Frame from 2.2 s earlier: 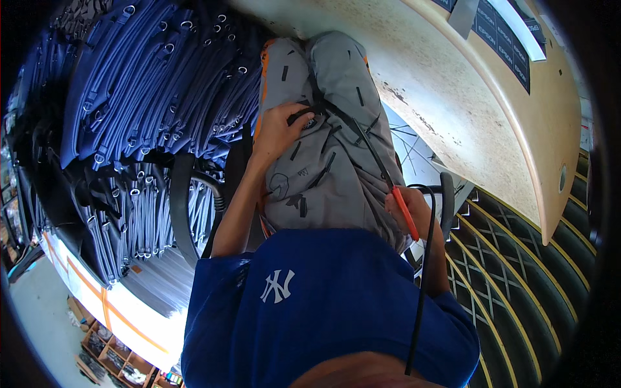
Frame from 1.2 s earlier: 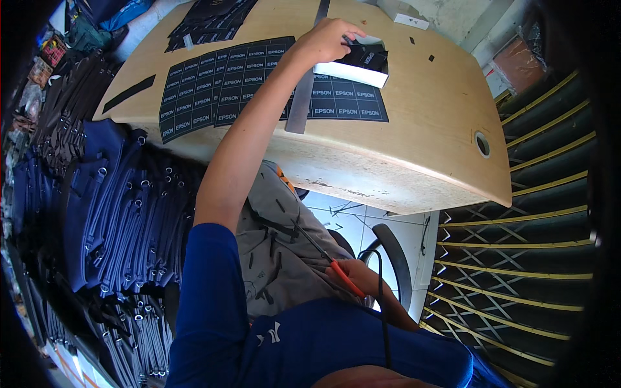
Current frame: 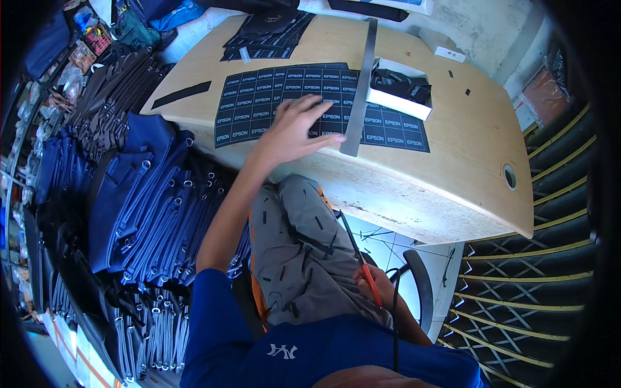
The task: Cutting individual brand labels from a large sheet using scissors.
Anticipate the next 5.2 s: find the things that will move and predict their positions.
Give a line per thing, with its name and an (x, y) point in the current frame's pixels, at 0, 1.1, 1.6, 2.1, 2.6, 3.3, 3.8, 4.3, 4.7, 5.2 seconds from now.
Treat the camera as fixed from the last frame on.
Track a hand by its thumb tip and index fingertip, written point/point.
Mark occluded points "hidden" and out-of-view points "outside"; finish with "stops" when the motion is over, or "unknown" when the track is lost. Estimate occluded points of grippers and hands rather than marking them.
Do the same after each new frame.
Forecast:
orange-handled scissors: (363, 264) (365, 264) (360, 264) (356, 265) (355, 270) (353, 271) (353, 268) (353, 266) stops
long metal ruler: (364, 82) (406, 90) (353, 81) stops
small white box of labels: (400, 89) (436, 93) (432, 90) stops
black EPSON label sheet: (349, 109) (349, 109) (349, 109) (349, 109) (349, 109) (366, 109) (377, 100) (366, 75) (348, 50) outside
left hand: (340, 143)/(326, 103) (423, 139)/(407, 93) (325, 109)/(288, 97) (328, 109)/(307, 104) (325, 106)/(296, 97) (323, 104)/(316, 92) (328, 91)/(324, 80) (324, 43)/(324, 37) (315, 5)/outside outside

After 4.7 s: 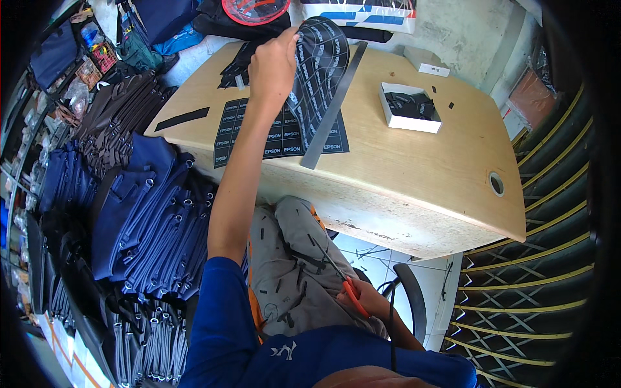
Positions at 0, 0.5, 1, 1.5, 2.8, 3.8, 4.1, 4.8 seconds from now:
orange-handled scissors: (344, 279) (342, 276) (318, 268) (325, 234) (314, 237) (350, 267) (351, 263) (343, 269)
black EPSON label sheet: (319, 80) (254, 24) (230, 148) (281, 236) (268, 265) (296, 269) (296, 270) (290, 264)
left hand: (295, 37)/(296, 30) (207, 32)/(206, 25) (219, 200)/(216, 194) (276, 295)/(241, 265) (262, 304)/(241, 268) (245, 300)/(226, 286) (302, 313)/(301, 303) (308, 286)/(317, 284)
right hand: (337, 298)/(346, 295) (334, 297)/(342, 293) (312, 294)/(318, 286) (315, 246)/(311, 247) (316, 253)/(324, 245) (342, 278)/(349, 275) (341, 278)/(348, 278) (331, 285)/(334, 282)

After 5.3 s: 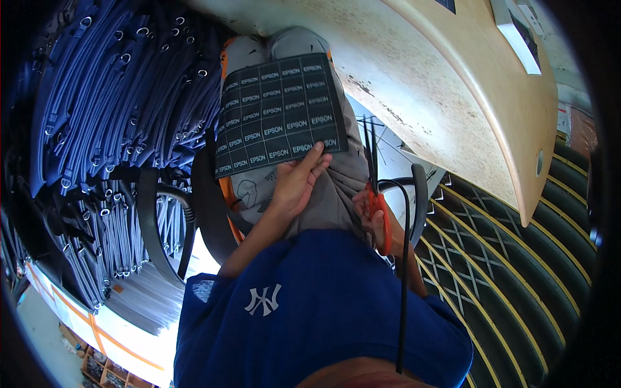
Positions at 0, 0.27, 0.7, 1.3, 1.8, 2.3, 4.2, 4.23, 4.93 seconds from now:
orange-handled scissors: (375, 188) (371, 209) (368, 188) (368, 187) (365, 185) (365, 186) (366, 177) stops
black EPSON label sheet: (278, 113) (281, 103) (288, 109) (287, 113) (285, 113) (284, 113) (292, 112) (292, 112) (287, 109)
left hand: (318, 148)/(320, 144) (323, 139)/(325, 133) (334, 149)/(335, 140) (334, 146)/(333, 137) unknown
right hand: (372, 210)/(358, 202) (366, 228)/(359, 224) (370, 204)/(352, 201) (371, 208)/(350, 201) (367, 196)/(349, 202) (362, 190)/(358, 217) (369, 185)/(352, 204) (368, 184)/(353, 205) (362, 184)/(357, 209)

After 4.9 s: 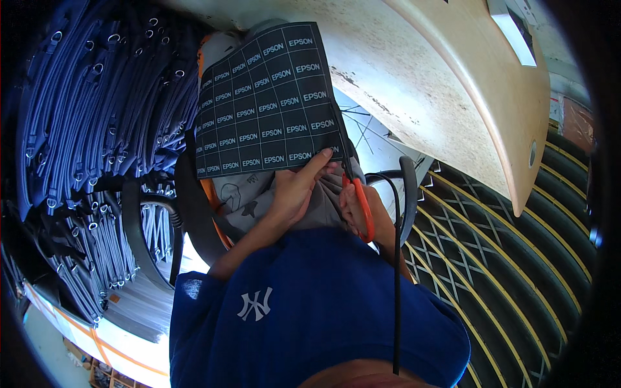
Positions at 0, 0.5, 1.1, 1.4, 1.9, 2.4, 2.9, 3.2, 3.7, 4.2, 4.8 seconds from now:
orange-handled scissors: (350, 175) (351, 174) (353, 170) (354, 170) (352, 168) (347, 165) (348, 162) (350, 165) (350, 165) (352, 172) (357, 174)
black EPSON label sheet: (267, 107) (272, 104) (275, 110) (274, 109) (273, 109) (272, 117) (273, 114) (274, 117) (272, 124) (275, 122) (280, 133)
left hand: (325, 153)/(323, 142) (330, 160)/(328, 148) (333, 167)/(331, 155) (333, 166)/(332, 156) (330, 167)/(329, 154) (326, 169)/(327, 160) (323, 164)/(327, 160) (328, 168)/(329, 161) (326, 176)/(324, 162) (275, 168)/(276, 137) (313, 92)/(313, 90)
right hand: (349, 182)/(345, 207) (356, 193)/(335, 193) (357, 179)/(339, 193) (353, 172)/(343, 196) (347, 170)/(342, 198) (333, 177)/(330, 182) (337, 174)/(331, 179) (343, 182)/(329, 175) (346, 179)/(331, 171) (343, 192)/(344, 190) (361, 198)/(344, 190)

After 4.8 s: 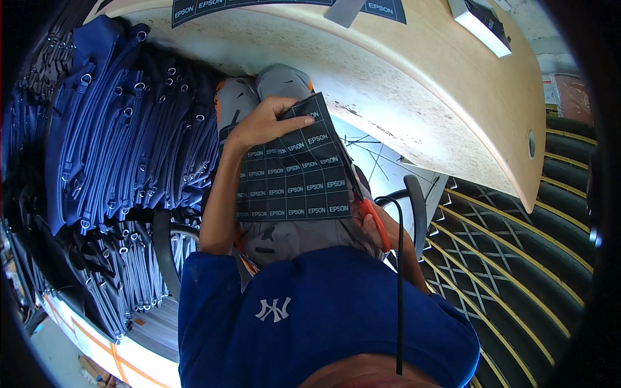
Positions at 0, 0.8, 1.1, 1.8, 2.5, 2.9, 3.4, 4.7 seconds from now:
orange-handled scissors: (361, 197) (381, 216) (380, 212) (376, 217) (382, 227) (379, 223) (373, 222) (372, 212)
black EPSON label sheet: (289, 167) (307, 174) (306, 172) (302, 174) (310, 184) (316, 195) (320, 208) (326, 221)
left hand: (313, 128)/(313, 127) (316, 126)/(310, 117) (317, 124)/(309, 120) (314, 119)/(309, 126) (334, 138)/(327, 139) (332, 134)/(331, 134) (337, 147)/(338, 144) (353, 171)/(351, 165)
right hand: (364, 217)/(353, 213) (384, 232)/(354, 207) (374, 225)/(369, 208) (366, 230)/(356, 216) (378, 243)/(351, 210) (362, 235)/(346, 208) (353, 237)/(341, 202) (369, 241)/(345, 204)

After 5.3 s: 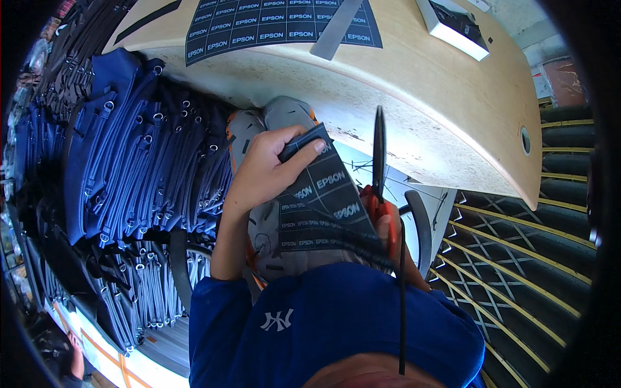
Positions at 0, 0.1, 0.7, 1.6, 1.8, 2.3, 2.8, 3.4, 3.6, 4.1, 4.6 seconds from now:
orange-handled scissors: (377, 191) (381, 188) (404, 171) (393, 156) (382, 161) (328, 185) (299, 164) (280, 199) (289, 194) (309, 168) (297, 119)
black EPSON label sheet: (318, 202) (321, 195) (321, 166) (279, 197) (270, 187) (255, 167) (263, 177) (248, 196) (256, 213) (282, 209) (268, 193)
left hand: (320, 147)/(315, 153) (316, 140)/(311, 145) (275, 131)/(275, 125) (250, 203)/(253, 198) (243, 199)/(250, 197) (271, 199)/(280, 191) (276, 212)/(287, 201) (253, 336)/(271, 312) (201, 252)/(210, 236) (284, 194)/(292, 155) (213, 257)/(242, 192)
right hand: (384, 216)/(356, 213) (396, 215)/(356, 201) (365, 178)/(364, 162) (356, 169)/(356, 168) (349, 177)/(352, 175) (314, 206)/(319, 198) (284, 195)/(288, 181) (312, 203)/(298, 185) (319, 203)/(304, 180) (333, 193)/(324, 166) (307, 150)/(308, 124)

